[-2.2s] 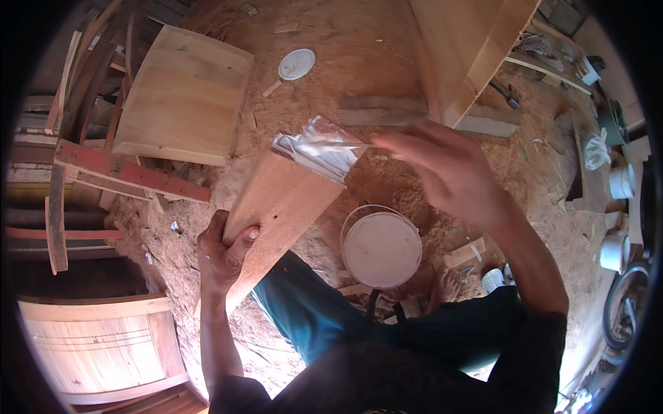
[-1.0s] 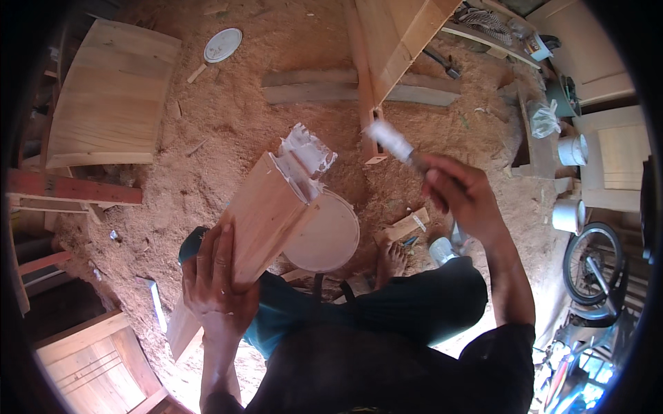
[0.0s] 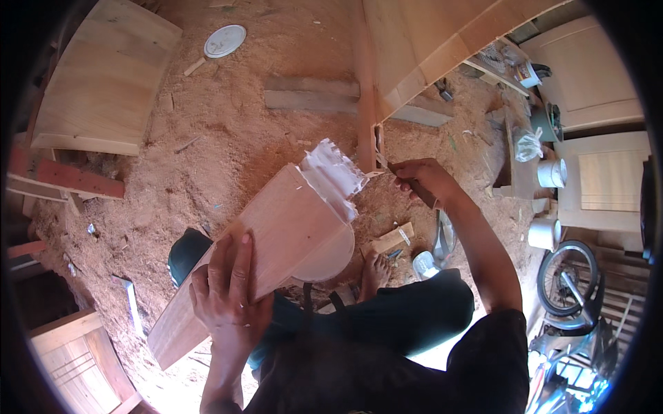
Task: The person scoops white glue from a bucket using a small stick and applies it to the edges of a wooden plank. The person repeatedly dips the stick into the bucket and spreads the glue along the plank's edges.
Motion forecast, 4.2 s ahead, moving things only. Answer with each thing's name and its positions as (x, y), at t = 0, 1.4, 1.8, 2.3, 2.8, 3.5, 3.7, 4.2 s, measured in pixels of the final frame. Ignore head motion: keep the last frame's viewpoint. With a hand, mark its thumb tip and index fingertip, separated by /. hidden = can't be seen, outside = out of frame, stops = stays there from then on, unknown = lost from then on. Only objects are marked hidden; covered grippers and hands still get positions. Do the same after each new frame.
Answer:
wooden plank with glued tenon ends: (267, 240) (270, 256) (270, 256) (272, 248) (270, 238) (268, 237) (264, 238) (272, 236)
flat glue spreading stick: (406, 180) (410, 136) (404, 137) (414, 143) (392, 154) (387, 159) (389, 163) (390, 169)
left hand: (254, 284)/(247, 233) (267, 288)/(262, 246) (269, 286)/(263, 245) (262, 288)/(257, 239) (263, 281)/(258, 236) (254, 284)/(251, 232) (253, 281)/(248, 232) (258, 279)/(253, 233)
right hand: (398, 171)/(392, 168) (423, 142)/(415, 136) (410, 146)/(402, 143) (428, 154)/(416, 143) (401, 159)/(395, 158) (392, 165)/(390, 153) (396, 171)/(393, 160) (399, 170)/(393, 172)

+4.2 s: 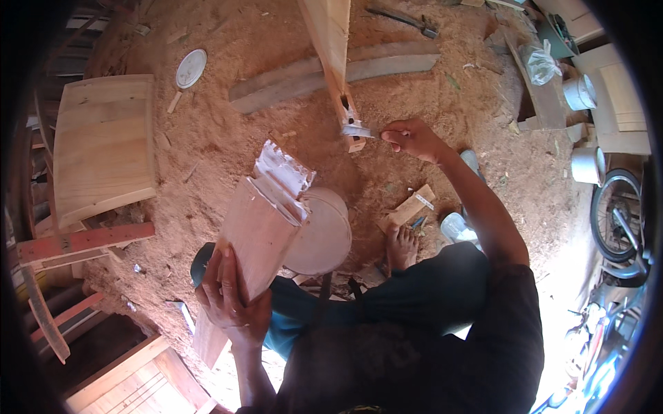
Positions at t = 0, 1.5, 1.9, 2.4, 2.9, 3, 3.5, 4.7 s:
wooden plank with glued tenon ends: (250, 246) (254, 245) (256, 249) (257, 245) (218, 247) (193, 246) (170, 246) (166, 306)
flat glue spreading stick: (378, 135) (393, 153) (386, 125) (380, 127) (415, 144) (373, 163) (329, 234) hidden
left hand: (251, 286)/(225, 251) (258, 277)/(230, 248) (258, 288)/(231, 252) (263, 279)/(235, 248) (219, 282)/(189, 245) (203, 274)/(175, 247) (145, 226)/(156, 210) unknown
right hand: (388, 133)/(384, 137) (399, 161)/(391, 156) (388, 130)/(391, 134) (384, 125)/(382, 143) (409, 155)/(405, 161) (374, 172)/(369, 176) (318, 239)/(318, 239) (247, 330)/(235, 278)

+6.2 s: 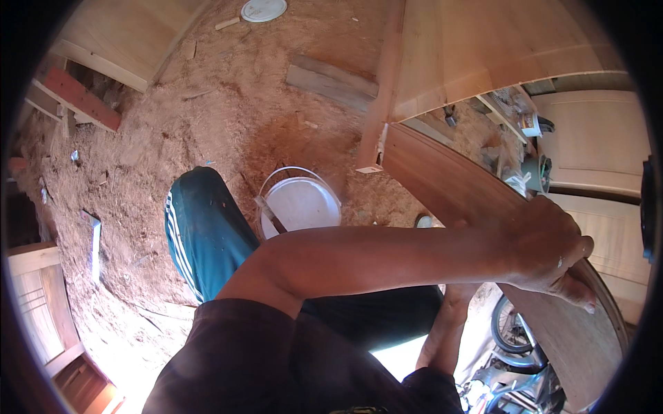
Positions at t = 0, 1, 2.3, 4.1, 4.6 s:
wooden plank with glued tenon ends: (495, 215) (494, 215) (554, 144) (503, 136) (523, 142)
left hand: (572, 318)/(556, 258) (578, 314)/(557, 259) (519, 172)/(522, 81) (272, 107)/(249, 77) (215, 130)/(211, 97)
right hand: (450, 242)/(463, 229) (432, 250)/(457, 236) (452, 144)/(478, 133) (458, 153)/(466, 148) (405, 290)/(413, 279)

